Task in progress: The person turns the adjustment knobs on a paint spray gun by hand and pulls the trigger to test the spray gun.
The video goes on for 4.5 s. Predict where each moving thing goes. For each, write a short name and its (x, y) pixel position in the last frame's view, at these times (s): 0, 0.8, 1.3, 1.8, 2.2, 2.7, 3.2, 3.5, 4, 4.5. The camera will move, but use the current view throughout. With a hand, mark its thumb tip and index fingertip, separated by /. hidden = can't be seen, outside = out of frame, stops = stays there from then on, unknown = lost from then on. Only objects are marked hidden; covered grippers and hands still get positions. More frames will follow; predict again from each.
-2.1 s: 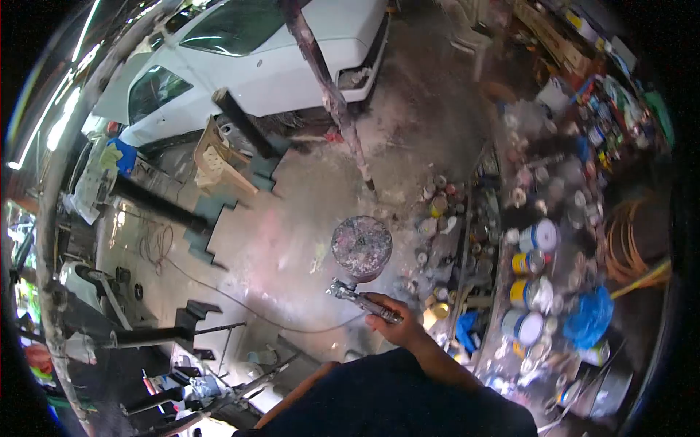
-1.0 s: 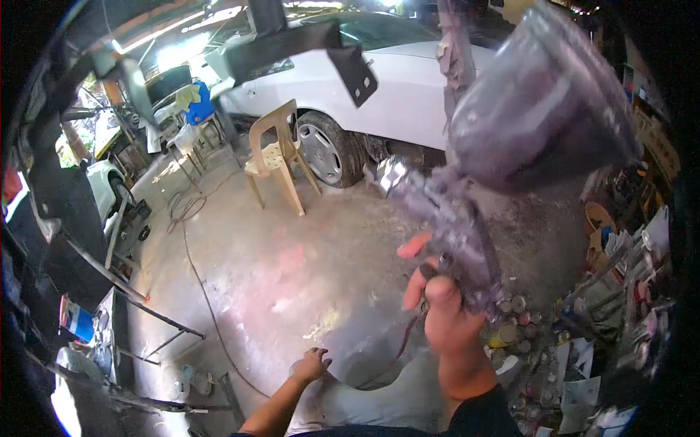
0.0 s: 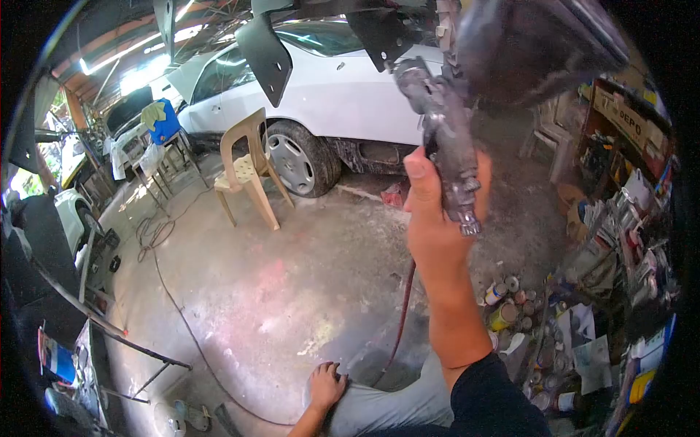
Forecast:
paint spray gun with cup: (448, 115) (449, 109) (426, 102) (434, 104) (444, 98) (450, 97) (420, 88) (446, 82) (480, 90) (435, 79)
red air hose: (398, 339) (446, 350) (477, 322) (504, 306) (522, 297) (504, 309) (449, 344) (434, 357) (435, 386) (422, 384)
left hand: (346, 375)/(337, 364) (341, 378)/(334, 366) (326, 391)/(307, 378) (329, 391)/(304, 380) (327, 391)/(301, 382) (332, 387)/(307, 378) (338, 382)/(314, 371) stops
right hand: (402, 159)/(432, 140) (407, 149)/(432, 134) (404, 155)/(410, 146) (424, 154)/(425, 142) (445, 156)/(441, 130) (427, 154)/(438, 130) (390, 160)/(413, 126) (404, 149)/(422, 126) (436, 158)/(460, 132) (397, 142)/(428, 123)

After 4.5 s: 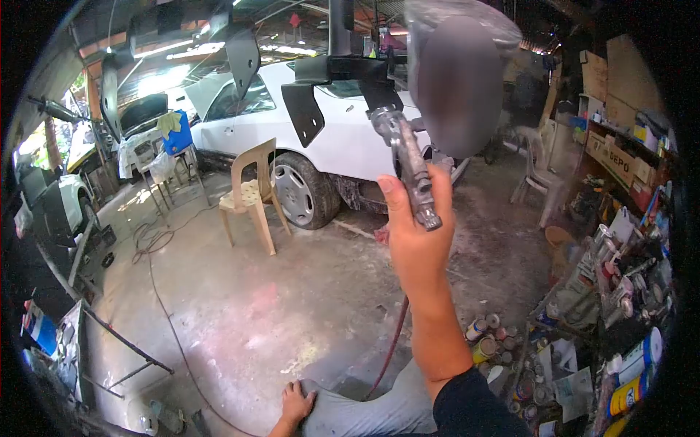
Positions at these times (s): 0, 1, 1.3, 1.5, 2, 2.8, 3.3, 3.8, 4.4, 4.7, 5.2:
paint spray gun with cup: (410, 142) (442, 144) (450, 143) (442, 150) (445, 150) (454, 136) (451, 150) (407, 155) (440, 169) (417, 182) (440, 189)
red air hose: (393, 350) (396, 336) (411, 340) (432, 332) (476, 308) (492, 279) (492, 285) (470, 301) (485, 285) (474, 297) (487, 284)
left hand: (316, 392)/(296, 381) (316, 392)/(297, 381) (318, 392)/(300, 381) (317, 393)/(298, 381) (313, 401)/(288, 389) stops
right hand: (382, 180)/(404, 170) (409, 180)/(419, 168) (418, 177)/(424, 171) (420, 186)/(421, 176) (438, 183)/(436, 173) (455, 168)/(438, 159) (451, 184)/(437, 175) (404, 199)/(408, 178) (442, 214)/(431, 194) (419, 219)/(416, 203) (442, 241)/(440, 211)

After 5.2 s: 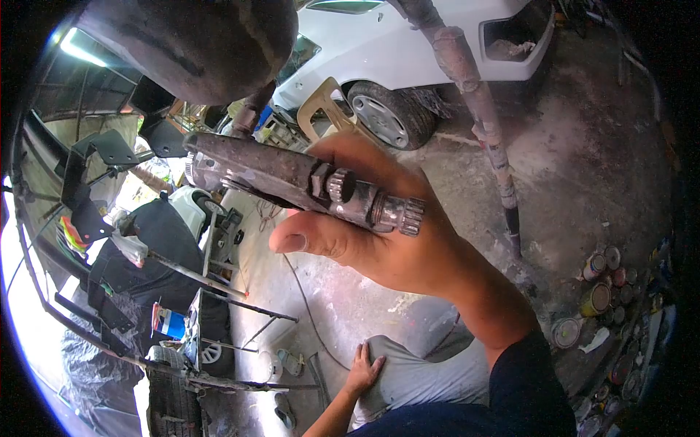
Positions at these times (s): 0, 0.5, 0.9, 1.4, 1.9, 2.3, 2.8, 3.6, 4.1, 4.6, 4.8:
paint spray gun with cup: (252, 158) (230, 189) (165, 212) (96, 225) (79, 237) (65, 254) (79, 274) (117, 261) (105, 247) (97, 240) (101, 236)
red air hose: (451, 331) (416, 359) (359, 380) (236, 419) (226, 405) (216, 416) (208, 418) (267, 403) (266, 393) (258, 392) (264, 391)
right hand: (277, 260)/(299, 184) (253, 261)/(276, 195) (196, 269)/(199, 213) (121, 279)/(120, 240) (95, 277)/(99, 241) (84, 296)/(86, 255) (104, 318)/(105, 277) (136, 297)/(138, 260) (125, 282)/(127, 244) (116, 275)/(117, 241) (119, 270)/(120, 237)

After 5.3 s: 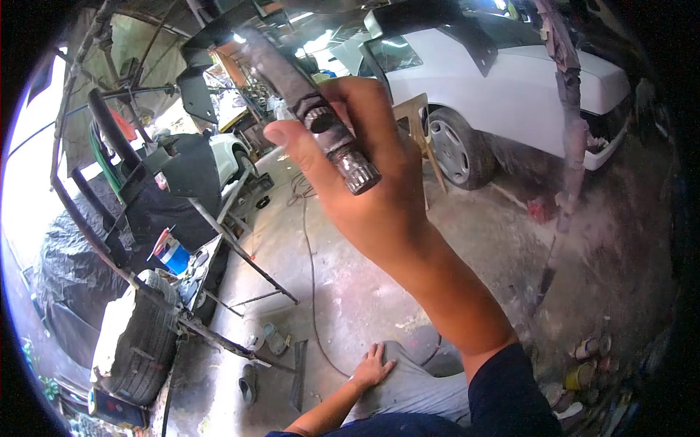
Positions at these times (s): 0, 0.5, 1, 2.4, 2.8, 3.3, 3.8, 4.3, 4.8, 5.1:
paint spray gun with cup: (290, 87) (328, 192) (395, 320) (567, 152) (552, 145) (584, 160) (584, 156) (473, 178) (519, 149) (595, 160)
red air hose: (436, 347) (436, 364) (487, 345) (519, 309) (525, 308) (531, 310) (519, 315) (489, 350) (514, 328) (424, 254)
left hand: (395, 361)/(380, 343) (395, 361)/(380, 343) (394, 361)/(380, 342) (406, 359)/(392, 340) (400, 358)/(387, 340) (400, 359)/(388, 340) (401, 358)/(388, 340) (403, 357)/(390, 338) (405, 357)/(391, 339) (414, 369)/(403, 344)
right hand: (275, 138)/(322, 102) (346, 259)/(348, 199) (409, 348)/(413, 326) (537, 173)/(541, 173) (535, 161)/(521, 172) (551, 181)/(554, 172) (536, 190)/(550, 180) (446, 223)/(464, 211) (479, 207)/(495, 177) (592, 199)/(566, 190)

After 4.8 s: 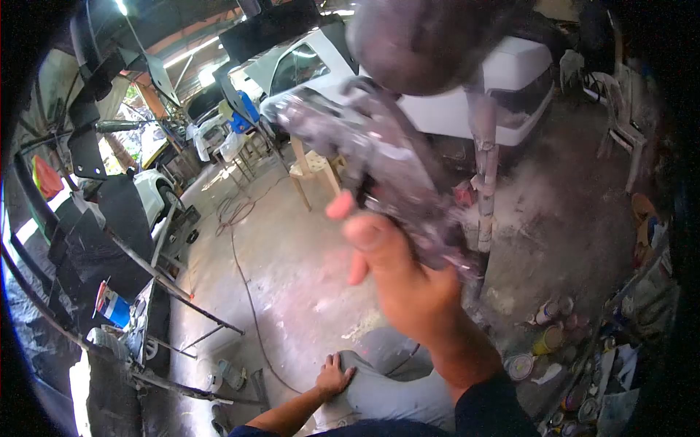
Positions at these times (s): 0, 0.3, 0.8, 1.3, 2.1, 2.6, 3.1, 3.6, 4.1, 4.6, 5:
paint spray gun with cup: (383, 147) (500, 135) (454, 63) hidden hidden (199, 211) (370, 183) (415, 172) (382, 161) (372, 112) (356, 68)
red air hose: (411, 355) (285, 292) (143, 131) hidden hidden (71, 306) (85, 275) (504, 279) (461, 199) (461, 136) (442, 64)
left hand: (355, 369)/(336, 353) (367, 378)/(349, 357) (365, 431)/(366, 400) (265, 434)/(269, 417) outside (79, 403)/(132, 329) (314, 321)/(350, 227) (424, 191)/(409, 173) (412, 164)/(398, 172) (398, 112)/(384, 123) (387, 52)/(381, 68)
right hand: (336, 229)/(359, 186) (497, 184)/(468, 178) (411, 77)/(458, 93) unknown

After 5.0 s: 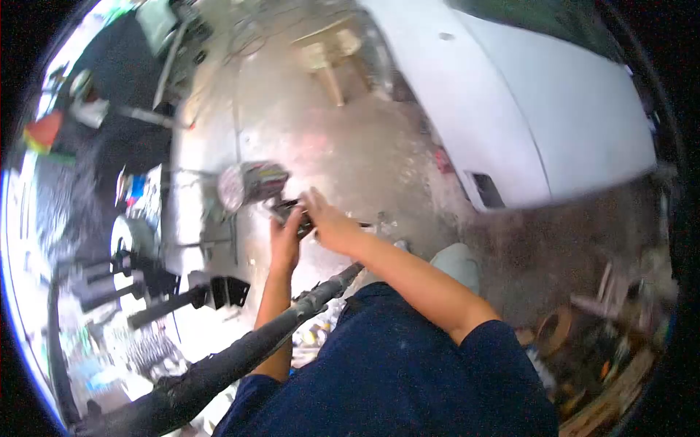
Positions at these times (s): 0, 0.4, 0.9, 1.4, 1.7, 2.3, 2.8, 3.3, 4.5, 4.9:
paint spray gun with cup: (273, 202) (312, 157) (241, 108) (149, 164) (131, 180) (107, 182) (111, 207) (114, 221) (131, 232) (130, 229)
red air hose: (359, 225) (306, 215) (229, 180) (174, 201) (147, 196) (114, 201) (145, 225) (199, 213) (191, 230) (191, 229)
left hand: (300, 210)/(297, 204) (298, 262)/(294, 258) (400, 312)/(400, 314) (357, 242)/(361, 244) (264, 224)/(265, 223) (144, 175)/(146, 174) (139, 197)/(140, 196) (201, 202)/(206, 205) (204, 218)/(208, 222) (203, 218)/(207, 221)
right hand: (317, 226)/(308, 194) (335, 195)/(322, 177) (259, 136)/(245, 126) (159, 170)/(163, 174) (134, 171)/(144, 189) (105, 170)/(119, 188) (110, 198)/(122, 210) (117, 212)/(125, 227) (138, 234)/(135, 234) (136, 231)/(133, 230)

